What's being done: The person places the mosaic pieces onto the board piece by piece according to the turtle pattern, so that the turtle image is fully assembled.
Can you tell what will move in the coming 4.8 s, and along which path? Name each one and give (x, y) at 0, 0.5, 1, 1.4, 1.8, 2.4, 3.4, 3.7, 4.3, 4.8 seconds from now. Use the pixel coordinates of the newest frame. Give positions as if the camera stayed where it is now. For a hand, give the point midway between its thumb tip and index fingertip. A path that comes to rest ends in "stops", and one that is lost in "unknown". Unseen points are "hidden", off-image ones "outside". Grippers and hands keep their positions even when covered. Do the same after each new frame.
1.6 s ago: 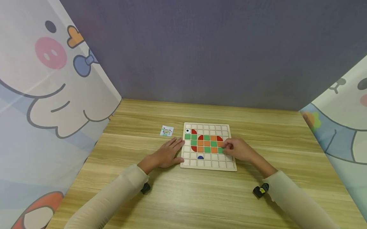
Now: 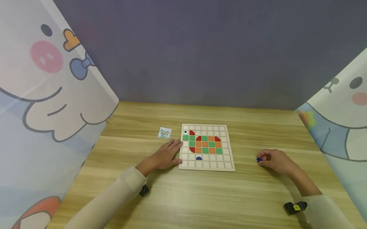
blue semicircle tile: (259, 160) (259, 160) (259, 160) (255, 155) (245, 154) (231, 155) (220, 160) stops
right hand: (260, 163) (261, 164) (262, 164) (257, 158) (248, 157) (234, 159) (222, 162) (221, 162) (222, 161) (225, 158)

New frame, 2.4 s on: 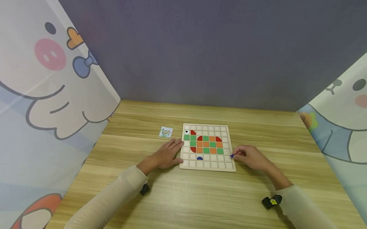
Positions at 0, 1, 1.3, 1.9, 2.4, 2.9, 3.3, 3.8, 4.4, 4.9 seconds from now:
blue semicircle tile: (232, 156) (221, 160) stops
right hand: (235, 159) (223, 162) (222, 162) (223, 161) (226, 158) (238, 156) (248, 156) (256, 161) (259, 163) (260, 164)

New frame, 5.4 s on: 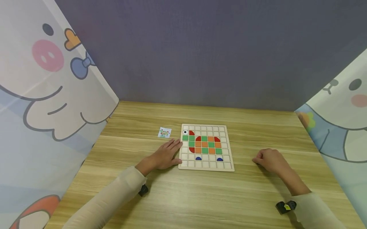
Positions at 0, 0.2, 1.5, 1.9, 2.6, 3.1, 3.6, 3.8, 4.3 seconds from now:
blue semicircle tile: hidden hidden (257, 159) (251, 154) (238, 147) (226, 143) (224, 145) stops
right hand: (259, 164) (258, 163) (256, 158) (254, 156) (240, 148) (229, 145) stops

